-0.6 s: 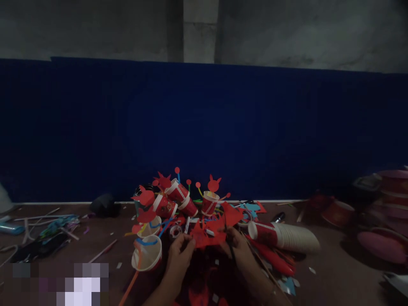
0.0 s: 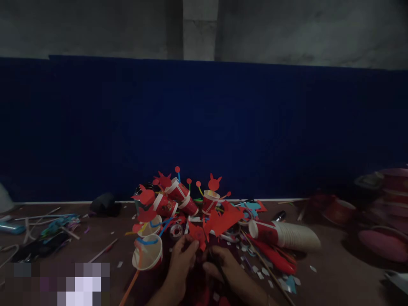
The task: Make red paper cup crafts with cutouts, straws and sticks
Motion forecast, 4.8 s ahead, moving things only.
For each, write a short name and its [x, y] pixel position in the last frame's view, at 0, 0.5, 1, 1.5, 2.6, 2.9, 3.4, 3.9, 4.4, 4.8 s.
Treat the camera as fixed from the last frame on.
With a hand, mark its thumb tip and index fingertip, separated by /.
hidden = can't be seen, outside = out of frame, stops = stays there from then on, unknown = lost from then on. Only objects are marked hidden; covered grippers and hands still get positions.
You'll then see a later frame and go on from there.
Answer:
jagged red paper scrap: [199, 235] [198, 235] [198, 236] [199, 236] [200, 238] [201, 237] [202, 236] [205, 237] stops

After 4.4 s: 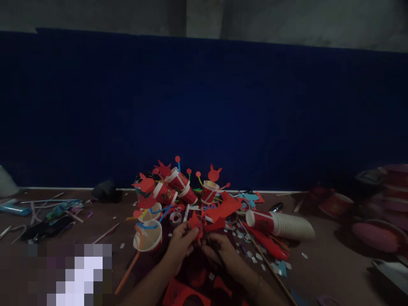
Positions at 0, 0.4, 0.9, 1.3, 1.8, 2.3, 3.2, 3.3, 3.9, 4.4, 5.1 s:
jagged red paper scrap: [205, 224] [205, 226] [205, 226] [203, 225] [203, 226] [202, 223] [202, 223] [202, 223] [208, 230] stops

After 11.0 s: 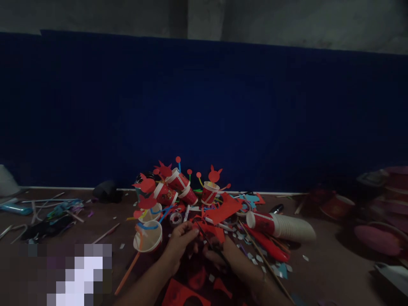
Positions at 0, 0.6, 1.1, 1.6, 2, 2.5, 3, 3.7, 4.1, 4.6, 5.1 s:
black-handled scissors: [208, 244] [208, 244] [209, 245] [209, 245] [209, 245] [209, 246] [210, 246] [211, 247] [212, 248] [222, 232] [221, 233]
jagged red paper scrap: [212, 230] [211, 230] [212, 231] [212, 231] [212, 230] [212, 230] [212, 231] [213, 232] [209, 223] stops
left hand: [200, 227]/[194, 232] [201, 230]/[194, 233] [201, 229]/[194, 233] [201, 228]/[193, 233] [202, 230]/[194, 234] [200, 228]/[195, 234] [201, 229]/[194, 234] [201, 232]/[193, 235] [202, 234]/[193, 238] [203, 236]/[203, 239] [187, 250]/[196, 247]
right hand: [203, 256]/[207, 255] [200, 257]/[204, 254] [202, 256]/[206, 255] [201, 257]/[207, 257] [202, 257]/[206, 256] [202, 258]/[204, 256] [202, 258]/[206, 255] [204, 259]/[210, 260] [208, 261]/[213, 265] [211, 232]/[213, 235] [211, 232]/[212, 236]

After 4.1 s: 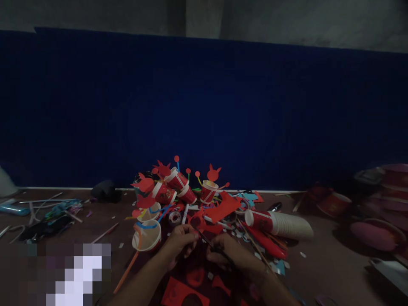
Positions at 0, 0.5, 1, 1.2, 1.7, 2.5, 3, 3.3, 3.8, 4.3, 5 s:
black-handled scissors: [211, 246] [221, 230] [220, 231] [220, 231] [220, 229] [211, 231] stops
red paper sheet with round hole: [184, 292] [184, 292] [184, 292] [188, 303] [203, 220] [203, 209] [205, 211] [206, 211] stops
small red paper circle: [195, 237] [199, 236] [195, 242] [196, 246] hidden hidden hidden hidden hidden hidden hidden
left hand: [201, 233]/[192, 236] [201, 235]/[202, 237] [186, 248]/[194, 246] [169, 293]/[188, 274] [197, 221]/[195, 222] [203, 218]/[199, 222] [204, 221]/[201, 224] stops
right hand: [206, 258]/[211, 262] [210, 230]/[212, 233] [209, 231]/[211, 234] [210, 231]/[211, 234] [210, 230]/[212, 231] [204, 239]/[207, 245] [204, 240]/[209, 245] [204, 239]/[209, 244] stops

